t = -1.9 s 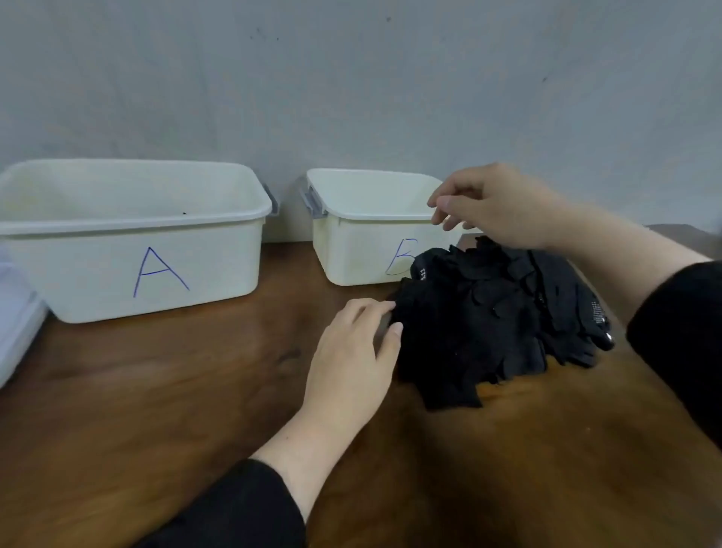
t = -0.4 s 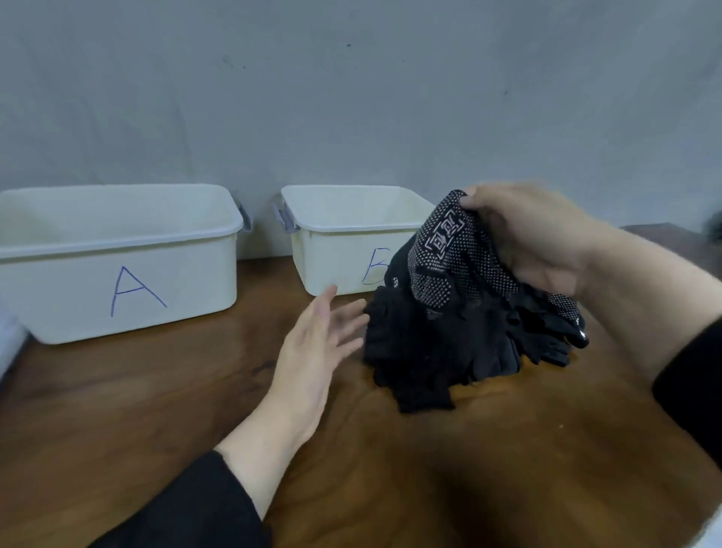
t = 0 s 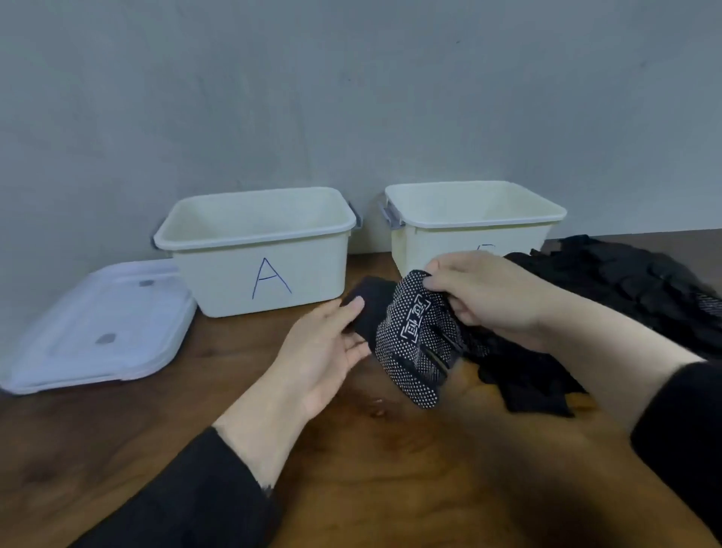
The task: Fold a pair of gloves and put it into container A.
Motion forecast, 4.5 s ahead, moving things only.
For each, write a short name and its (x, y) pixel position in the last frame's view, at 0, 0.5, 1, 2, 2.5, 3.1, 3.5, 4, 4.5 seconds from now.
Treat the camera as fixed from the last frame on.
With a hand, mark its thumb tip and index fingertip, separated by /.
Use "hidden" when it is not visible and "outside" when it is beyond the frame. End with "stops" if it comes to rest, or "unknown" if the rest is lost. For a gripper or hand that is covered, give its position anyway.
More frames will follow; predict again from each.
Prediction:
black dotted work glove: (408, 333) (336, 338) (341, 349) (340, 359) stops
left hand: (366, 301)/(380, 296) (330, 395)/(331, 385) (322, 383)/(332, 372) (498, 348)/(502, 337) (513, 336)/(515, 315) (516, 337)/(518, 320) stops
right hand: (427, 280)/(436, 296) (385, 363)/(365, 342) (355, 393)/(347, 395) (605, 255)/(594, 251) (643, 244)/(655, 266) (643, 273)/(643, 280) (651, 267)/(660, 280) (684, 244)/(682, 253) (693, 262)/(698, 277)

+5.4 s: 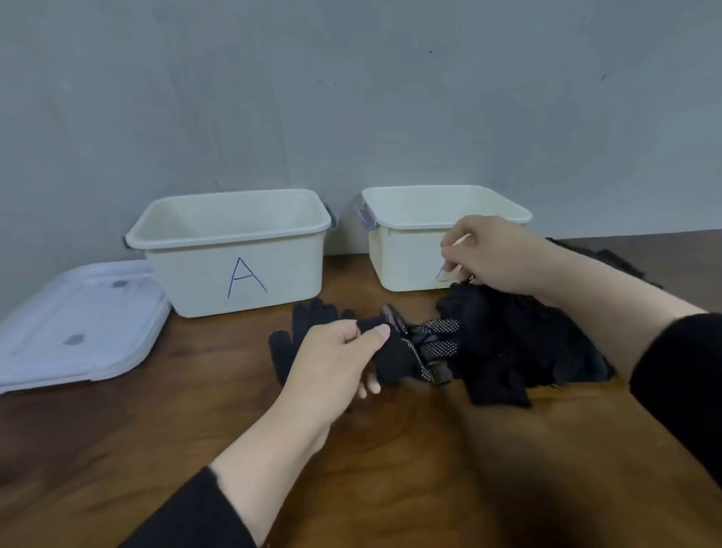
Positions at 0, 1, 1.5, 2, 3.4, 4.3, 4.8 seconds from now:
black dotted work glove: (408, 348) (383, 357) (382, 312) (321, 321) (240, 361) (217, 368) (217, 368)
left hand: (384, 323)/(372, 362) (352, 318)/(367, 313) (232, 323)/(252, 323) (221, 327)/(234, 325) (160, 329)/(159, 310) (344, 347)/(347, 341) (473, 335)/(473, 322)
right hand: (444, 249)/(441, 259) (363, 324)/(352, 301) (369, 262)/(340, 247) (331, 337)/(315, 334) (208, 414)/(205, 384) (378, 309)/(366, 300) (604, 255)/(592, 240)

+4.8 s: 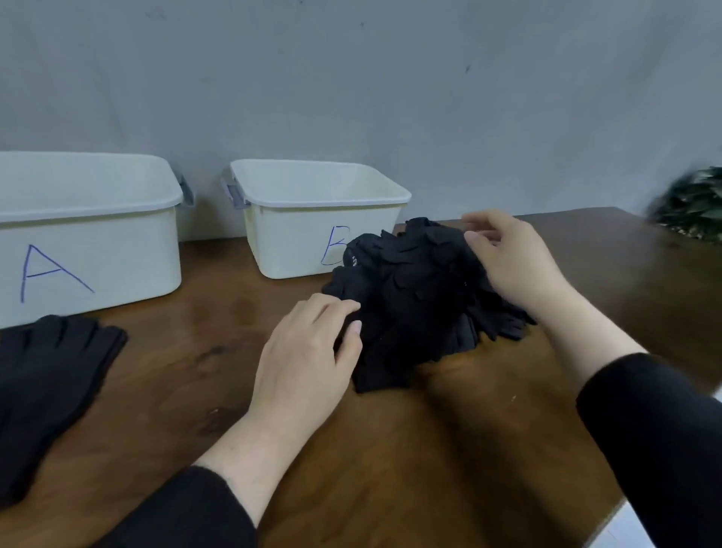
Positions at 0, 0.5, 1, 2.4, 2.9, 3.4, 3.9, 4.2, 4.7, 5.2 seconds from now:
black dotted work glove: (43, 390) (43, 390) (43, 390) (43, 390) (43, 390) (43, 390) (73, 384) (80, 380) (216, 324) (301, 268)
black dotted work glove: hidden (443, 247) (423, 199) (204, 313) (191, 304) (201, 338) (186, 347) (197, 367) stops
left hand: (352, 322)/(354, 308) (344, 318)/(350, 300) (289, 284)/(310, 276) (102, 337)/(115, 303) (105, 345)/(133, 312) (128, 371)/(155, 361) outside outside (120, 319)/(160, 317) (183, 406)/(215, 387)
right hand: (471, 233)/(461, 219) (455, 229)/(456, 228) (409, 126)/(404, 138) (222, 272)/(218, 284) (208, 315)/(201, 311) (177, 412)/(172, 399) (135, 414)/(143, 414) (46, 470)/(44, 436) (136, 335)/(118, 324) (292, 260)/(276, 258)

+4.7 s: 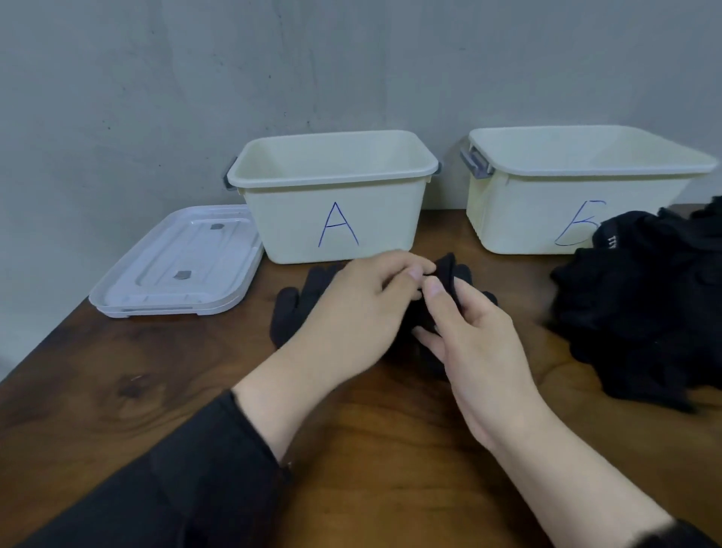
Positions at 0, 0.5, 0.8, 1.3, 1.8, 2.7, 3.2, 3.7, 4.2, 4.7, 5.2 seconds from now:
black dotted work glove: (434, 288) (533, 245) (544, 233) (488, 168) (447, 312) (454, 318) (452, 314) (447, 313) (446, 312) (449, 315) (454, 314)
black dotted work glove: (429, 356) (429, 356) (429, 356) (429, 356) (442, 355) (464, 353) (459, 333) (454, 335) (453, 331) (457, 334) (459, 323)
left hand: (416, 265)/(440, 269) (439, 352)/(459, 344) (439, 355)/(470, 351) (385, 300)/(407, 303) (447, 355)/(446, 349) (460, 352)/(450, 358) (446, 328)/(449, 319) (429, 334)/(434, 324) (446, 343)/(433, 320) (440, 330)/(439, 327) (437, 314)/(436, 290)
right hand: (428, 281)/(409, 270) (570, 231)/(560, 226) (573, 192)/(552, 201) (525, 108)/(514, 110) (470, 372)/(452, 351) (479, 358)/(473, 356) (475, 327)/(480, 338) (478, 336)/(467, 322) (472, 346)/(455, 320) (483, 336)/(469, 334) (480, 320)/(475, 300)

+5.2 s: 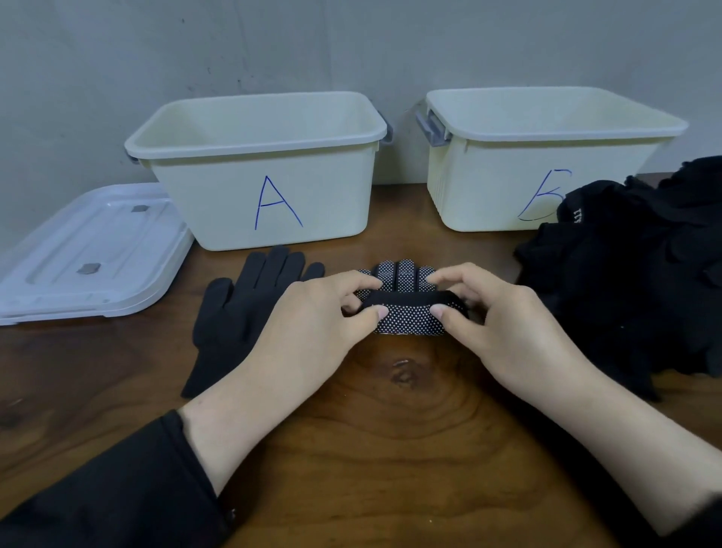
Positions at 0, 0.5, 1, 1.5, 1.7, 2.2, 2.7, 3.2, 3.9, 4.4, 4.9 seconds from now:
black dotted work glove: (406, 303) (404, 297) (397, 300) (402, 313) (412, 337) (400, 332) (407, 340) (407, 292) (286, 73) (302, 137) (295, 158)
black dotted work glove: (407, 316) (406, 307) (398, 311) (402, 315) (411, 340) (400, 334) (407, 340) (407, 292) (286, 73) (302, 137) (295, 158)
left hand: (385, 304)/(386, 276) (394, 333)/(398, 294) (381, 322)/(387, 274) (378, 311)/(386, 293) (381, 318)/(393, 310) (374, 317)/(390, 304) (366, 320)/(383, 299) (196, 206)/(204, 175) (147, 160)/(156, 135) (145, 130)/(181, 149) (148, 130)/(180, 145)
right hand: (434, 310)/(428, 287) (424, 317)/(418, 301) (426, 327)/(417, 296) (432, 320)/(417, 301) (435, 327)/(425, 331) (415, 313)/(395, 306) (399, 330)/(380, 318) (410, 282)/(391, 274) (294, 70)/(284, 60) (311, 135)/(312, 130) (303, 118)/(325, 126)

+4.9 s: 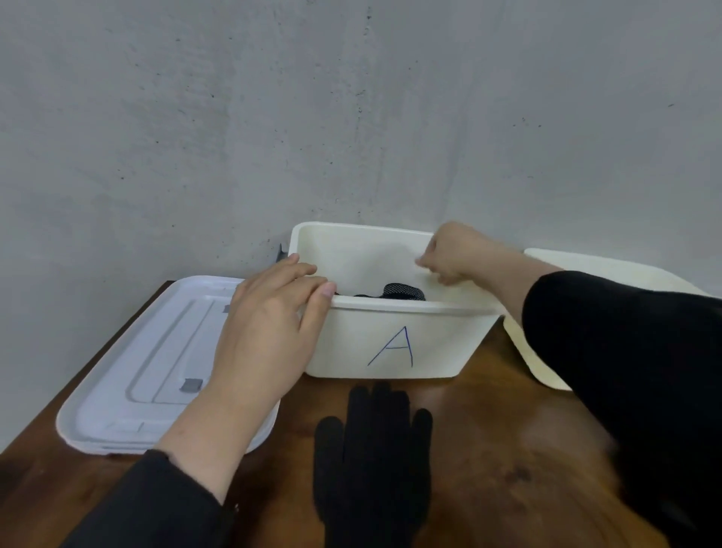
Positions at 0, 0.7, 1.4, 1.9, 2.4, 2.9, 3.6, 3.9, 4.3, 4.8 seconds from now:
black dotted work glove: (375, 469) (381, 477) (504, 490) (500, 499) (516, 535) stops
black work glove: hidden hidden hidden hidden hidden outside outside outside (660, 514) (580, 458)
left hand: (324, 284)/(328, 285) (368, 485)/(361, 476) outside/(505, 489) outside/(497, 512) (651, 536)/(611, 502) outside/(650, 510) outside/(655, 505) (621, 490)/(597, 460) (575, 478)/(545, 402) (511, 428)/(511, 458)
right hand: (419, 261)/(436, 270) outside outside outside outside outside outside outside (630, 490)/(614, 478) (636, 461)/(618, 425)

